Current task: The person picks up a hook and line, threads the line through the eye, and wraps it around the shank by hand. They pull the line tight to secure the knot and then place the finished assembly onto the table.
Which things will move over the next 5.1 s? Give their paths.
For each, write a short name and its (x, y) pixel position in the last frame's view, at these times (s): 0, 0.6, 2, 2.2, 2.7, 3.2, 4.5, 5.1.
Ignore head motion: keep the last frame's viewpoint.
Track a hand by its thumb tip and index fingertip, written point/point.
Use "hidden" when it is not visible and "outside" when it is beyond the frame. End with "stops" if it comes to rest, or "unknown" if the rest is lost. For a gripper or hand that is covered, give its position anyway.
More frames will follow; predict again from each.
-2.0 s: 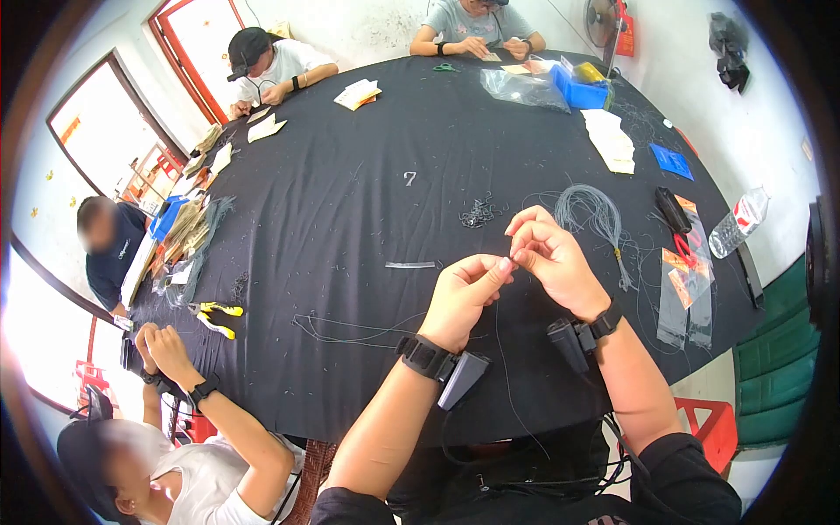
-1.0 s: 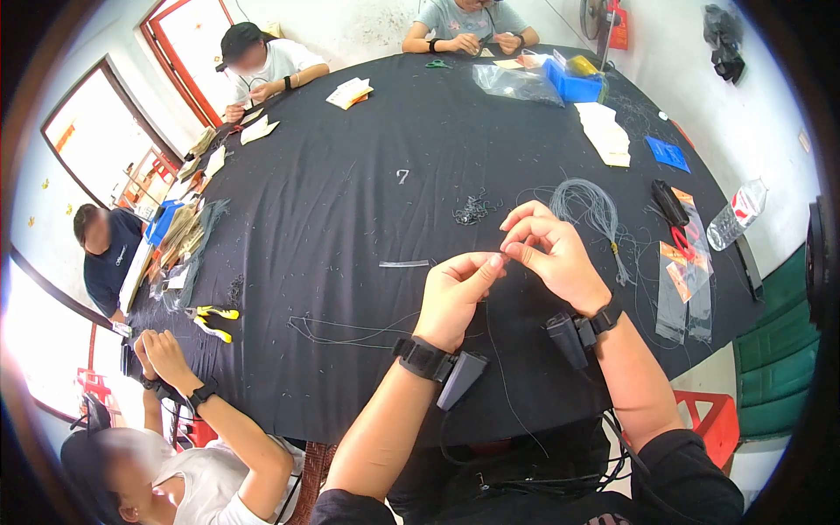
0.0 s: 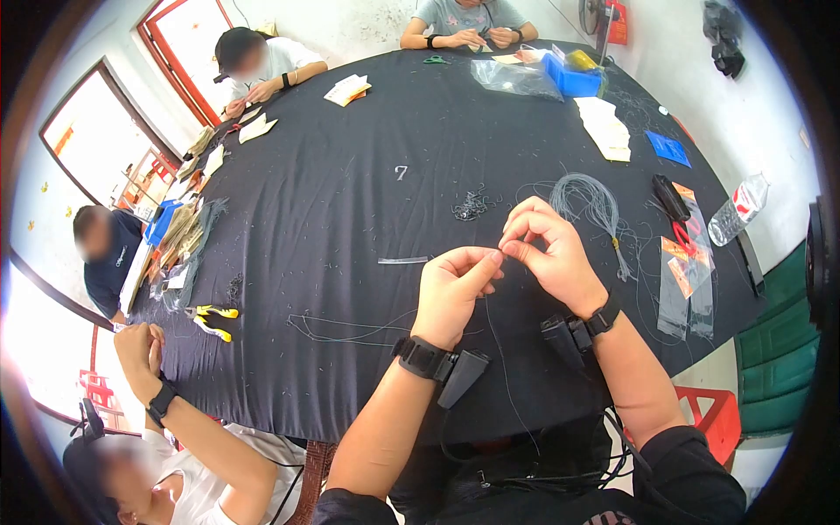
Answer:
small metal fishing hook: (500, 249) (441, 220) (429, 225) (423, 221) (407, 215) (492, 261) (502, 265) (500, 255)
strand of gray fishing line: (500, 354) (480, 361) (480, 355) (474, 354) (488, 232) (525, 215) (534, 323) (502, 303)
left hand: (495, 252)/(500, 256) (434, 228)/(442, 225) (420, 231)/(430, 234) (411, 226)/(419, 228) (400, 225)/(407, 221) (479, 257)/(483, 260) (487, 265)/(488, 271) (487, 260)/(490, 261)
right hand: (502, 246)/(506, 242) (478, 321)/(462, 321) (465, 313)/(467, 302) (478, 314)/(463, 309) (640, 195)/(598, 238) (545, 244)/(576, 273) (546, 292)/(570, 293) (509, 262)/(509, 247)

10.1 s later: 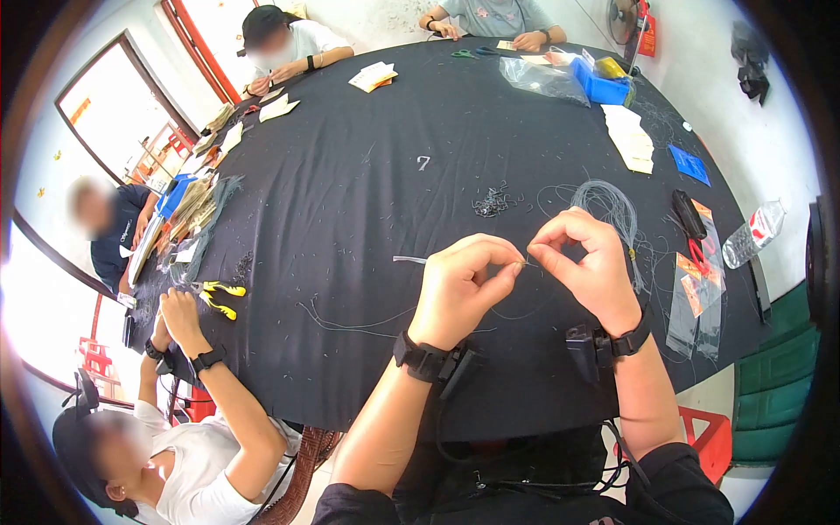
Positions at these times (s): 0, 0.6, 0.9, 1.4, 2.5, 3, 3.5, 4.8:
small metal fishing hook: (526, 262) (511, 247) (511, 263) (528, 265) (522, 260) (523, 261) (529, 266) (530, 269)
left hand: (514, 270)/(511, 264) (500, 255)/(500, 249) (504, 261)/(505, 256) (515, 272)/(515, 267) (501, 262)/(502, 262) (509, 266)/(512, 259) (510, 269)/(513, 266) (516, 273)/(517, 268)
right hand: (533, 252)/(539, 246) (520, 265)/(524, 260) (522, 269)/(526, 262) (532, 255)/(536, 249) (529, 269)/(534, 262) (533, 262)/(539, 256) stops

